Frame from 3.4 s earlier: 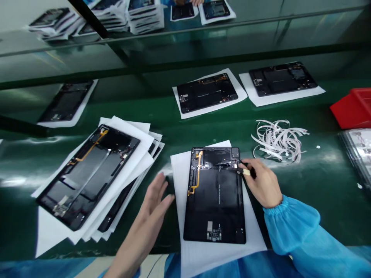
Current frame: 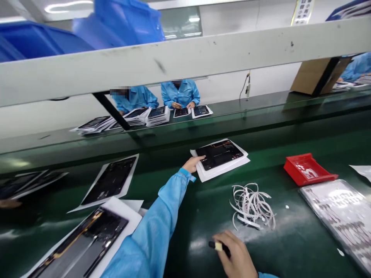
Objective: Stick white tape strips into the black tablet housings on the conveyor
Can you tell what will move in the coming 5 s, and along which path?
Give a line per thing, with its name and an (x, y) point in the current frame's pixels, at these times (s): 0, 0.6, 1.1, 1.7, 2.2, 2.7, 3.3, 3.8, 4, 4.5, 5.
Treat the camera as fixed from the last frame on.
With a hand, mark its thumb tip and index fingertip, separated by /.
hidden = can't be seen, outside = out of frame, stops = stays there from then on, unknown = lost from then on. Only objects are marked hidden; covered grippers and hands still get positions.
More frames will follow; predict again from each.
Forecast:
black tweezers with yellowish tape: (219, 246) (233, 240) (229, 235) (215, 224) (217, 227) (218, 224) (214, 228) (219, 224) (223, 211) (185, 231) outside
black tablet housing on white sheet: (219, 154) (177, 235) (177, 252) outside stops
left hand: (205, 152)/(206, 153) outside/(164, 264) unknown
right hand: (223, 249)/(211, 241) (223, 240)/(221, 234) (217, 237)/(217, 243) (206, 227)/(204, 228) (208, 227)/(205, 230) (210, 226)/(208, 229) (204, 230)/(201, 232) (209, 227)/(209, 228) (220, 208)/(213, 214) (185, 235)/(183, 237) outside

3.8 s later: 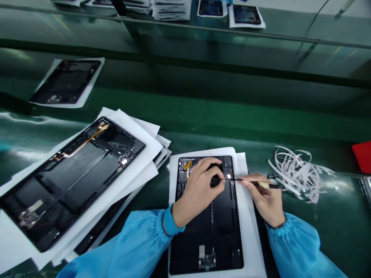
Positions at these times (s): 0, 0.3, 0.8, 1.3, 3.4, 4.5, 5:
black tweezers with yellowish tape: (258, 183) (279, 177) (214, 175) outside hidden (353, 215) (233, 212)
white tape backing strip: hidden hidden hidden (214, 253) outside (334, 186) hidden
left hand: (220, 179)/(223, 182) (220, 179)/(224, 178) (189, 228)/(194, 226) (215, 274)/(220, 271) unknown
right hand: (244, 181)/(242, 181) (274, 171)/(258, 173) (213, 178)/(212, 180) outside outside (332, 205)/(328, 192) (211, 212)/(213, 195)

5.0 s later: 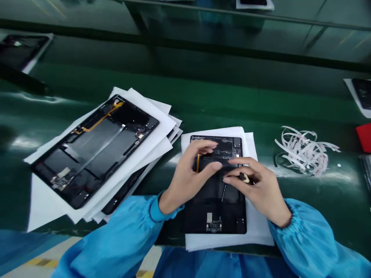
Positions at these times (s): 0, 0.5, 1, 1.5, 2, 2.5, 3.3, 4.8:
black tweezers with yellowish tape: (245, 178) (233, 169) (227, 168) (225, 168) (225, 171) (226, 168) (230, 167) (260, 178)
black tablet housing on white sheet: (216, 185) (216, 185) (216, 185) (216, 185) (216, 185) (216, 185) (216, 185) (197, 100)
left hand: (218, 169)/(218, 155) (216, 233)/(222, 220) (218, 234)/(222, 220) (218, 236)/(222, 220) (219, 236)/(222, 219) (219, 236)/(222, 219) (221, 235)/(220, 194) (191, 95)/(179, 93)
right hand: (224, 178)/(225, 165) (223, 168)/(219, 166) (222, 167)/(216, 165) (223, 168)/(215, 166) (225, 167)/(216, 167) (229, 167)/(217, 166) (229, 159)/(224, 150) (255, 175)/(252, 173)

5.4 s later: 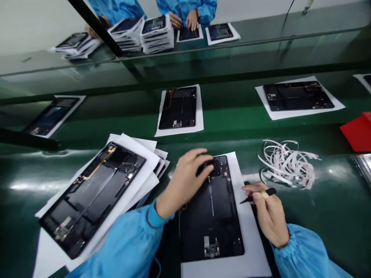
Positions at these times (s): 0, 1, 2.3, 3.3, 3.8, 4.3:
black tweezers with yellowish tape: (260, 195) (251, 180) (250, 178) (214, 187) outside outside
left hand: (207, 162)/(210, 155) (218, 176)/(220, 179) (218, 176)/(220, 179) (200, 225)/(209, 223) (217, 247)/(224, 248) (212, 246)/(222, 248)
right hand: (252, 192)/(242, 190) (238, 176)/(235, 178) (237, 176)/(234, 177) (209, 193)/(209, 195) (230, 274)/(213, 247) (233, 273)/(219, 237)

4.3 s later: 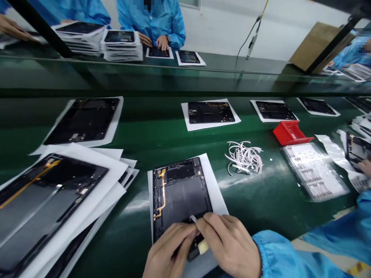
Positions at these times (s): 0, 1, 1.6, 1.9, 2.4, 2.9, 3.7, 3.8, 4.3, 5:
black tweezers with yellowish tape: (201, 248) (210, 215) (264, 165) (208, 201) (197, 184) (196, 186) (194, 189) (193, 189) stops
white tape backing strip: (194, 220) (200, 211) (253, 156) hidden hidden hidden hidden hidden hidden hidden
left hand: (190, 234)/(200, 232) (178, 258)/(187, 245) (193, 262)/(196, 246) (191, 190)/(192, 189) (193, 263)/(193, 238) (194, 263)/(197, 242) (199, 267)/(193, 229) (198, 265)/(193, 227) (198, 261)/(195, 228) (197, 259)/(194, 227)
right hand: (209, 235)/(196, 222) (217, 205)/(202, 203) (263, 164)/(257, 155) (204, 198)/(195, 183) (184, 190)/(186, 188) (187, 189)/(184, 188) (190, 190)/(183, 189) (191, 189)/(183, 190) (196, 188)/(184, 189) (195, 188)/(183, 189)

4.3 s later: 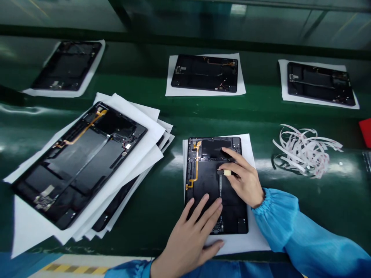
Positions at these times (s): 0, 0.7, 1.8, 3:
black tweezers with yellowish tape: (227, 172) (224, 172) (260, 178) (248, 166)
black tablet housing on white sheet: (216, 185) (216, 185) (216, 185) (219, 168)
black tablet housing on white sheet: (205, 73) (205, 73) (205, 73) (166, 70)
left hand: (223, 239)/(222, 208) (222, 236)/(221, 207) (219, 182)/(216, 158) (137, 58)/(132, 57)
right hand: (230, 172)/(218, 170) (229, 171)/(216, 169) (255, 174)/(255, 169) (240, 161)/(237, 161)

